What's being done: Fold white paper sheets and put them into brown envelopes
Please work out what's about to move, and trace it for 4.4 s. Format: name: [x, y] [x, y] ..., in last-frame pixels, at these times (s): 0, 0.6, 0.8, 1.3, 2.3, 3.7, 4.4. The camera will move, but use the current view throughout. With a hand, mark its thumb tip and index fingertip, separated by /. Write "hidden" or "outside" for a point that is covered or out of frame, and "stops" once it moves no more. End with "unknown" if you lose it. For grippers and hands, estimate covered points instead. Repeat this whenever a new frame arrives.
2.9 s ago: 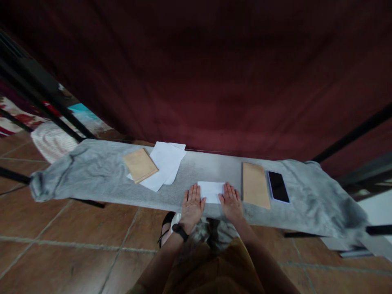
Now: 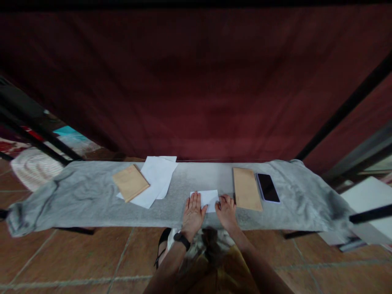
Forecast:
folded white paper: [205, 202] [202, 194] [205, 195] [206, 201] [205, 198] [205, 202] [204, 202]
left hand: [205, 206]/[200, 195] [206, 201]/[205, 194] [193, 196]/[196, 192] [196, 206]/[194, 200] [204, 208]/[204, 196] [205, 209]/[197, 195] [200, 212]/[194, 198]
right hand: [219, 203]/[218, 199] [210, 205]/[203, 200] [211, 205]/[206, 197] [222, 202]/[222, 192] [206, 202]/[205, 194] [211, 211]/[212, 198] [212, 211]/[214, 199]

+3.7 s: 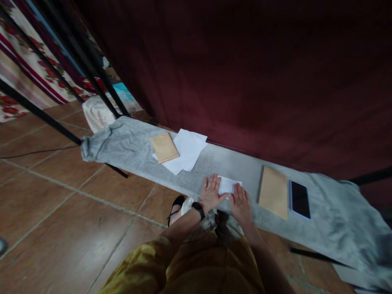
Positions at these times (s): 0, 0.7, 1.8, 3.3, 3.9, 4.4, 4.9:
left hand: [225, 194]/[220, 179] [220, 194]/[217, 180] [227, 197]/[229, 185] [217, 185]/[220, 187] [214, 186]/[217, 176] [219, 191]/[224, 183] [225, 196]/[228, 185]
right hand: [231, 197]/[234, 186] [232, 197]/[236, 187] [228, 195]/[225, 186] [242, 196]/[241, 187] [243, 189]/[239, 189] [240, 192]/[242, 187] [229, 194]/[228, 185]

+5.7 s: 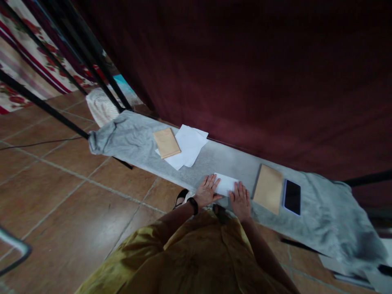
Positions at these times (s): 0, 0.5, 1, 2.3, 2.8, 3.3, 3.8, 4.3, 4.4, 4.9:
left hand: [222, 198]/[219, 181] [231, 192]/[231, 180] [220, 186]/[218, 174] [219, 189]/[218, 175] [210, 183]/[212, 173] [225, 198]/[229, 188] [219, 194]/[224, 183] [217, 182]/[221, 175] [218, 180]/[223, 174] [218, 176]/[220, 177]

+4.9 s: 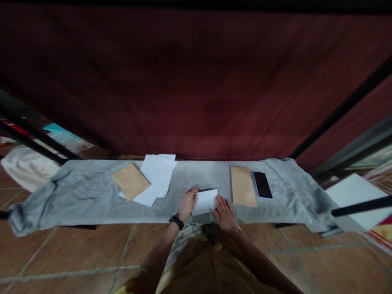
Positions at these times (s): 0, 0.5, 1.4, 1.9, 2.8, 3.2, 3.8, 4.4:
left hand: [195, 195]/[198, 195] [194, 209]/[200, 208] [199, 206]/[193, 195] [202, 208]/[197, 195] [196, 199]/[190, 195] [192, 209]/[195, 198] [206, 206]/[204, 194] [200, 203]/[197, 192]
right hand: [216, 211]/[215, 199] [225, 201]/[222, 193] [215, 197]/[213, 189] [214, 195]/[212, 196] [215, 199]/[214, 194] [217, 202]/[215, 194] [210, 200]/[208, 195] [210, 203]/[212, 193]

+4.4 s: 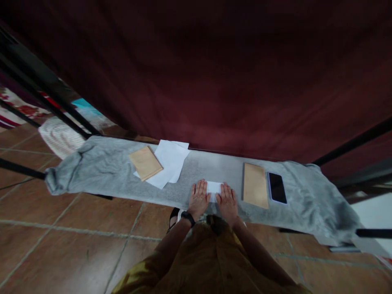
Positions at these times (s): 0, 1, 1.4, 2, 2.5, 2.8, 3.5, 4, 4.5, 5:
left hand: [209, 195]/[207, 183] [212, 197]/[207, 184] [206, 195]/[201, 183] [225, 197]/[223, 186] [210, 194]/[206, 183] [209, 194]/[207, 183] [211, 195]/[207, 183] [210, 195]/[206, 184] [213, 200]/[208, 188] [204, 199]/[202, 186]
right hand: [219, 196]/[222, 186] [218, 202]/[221, 191] [221, 202]/[225, 191] [223, 203]/[223, 192] [222, 202]/[225, 190] [217, 195]/[216, 186] [222, 198]/[225, 186] stops

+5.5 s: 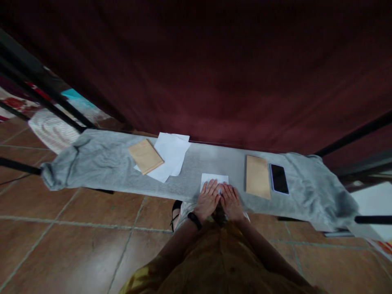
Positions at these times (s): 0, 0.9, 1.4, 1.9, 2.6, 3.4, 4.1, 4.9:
folded white paper: [214, 183] [215, 184] [214, 186] [216, 181] [219, 182] [218, 184] [218, 184] [225, 183]
brown envelope: [146, 156] [146, 156] [146, 156] [146, 156] [146, 156] [146, 155] [145, 156] [197, 179]
left hand: [218, 196]/[220, 184] [212, 196]/[210, 184] [206, 181]/[204, 177] [209, 177]/[209, 178] unknown
right hand: [222, 197]/[221, 186] [226, 199]/[227, 187] [226, 198]/[227, 186] [225, 192]/[220, 183] [232, 184]/[232, 186] [228, 187]/[228, 188] [229, 187]/[228, 187] [214, 189]/[211, 187]

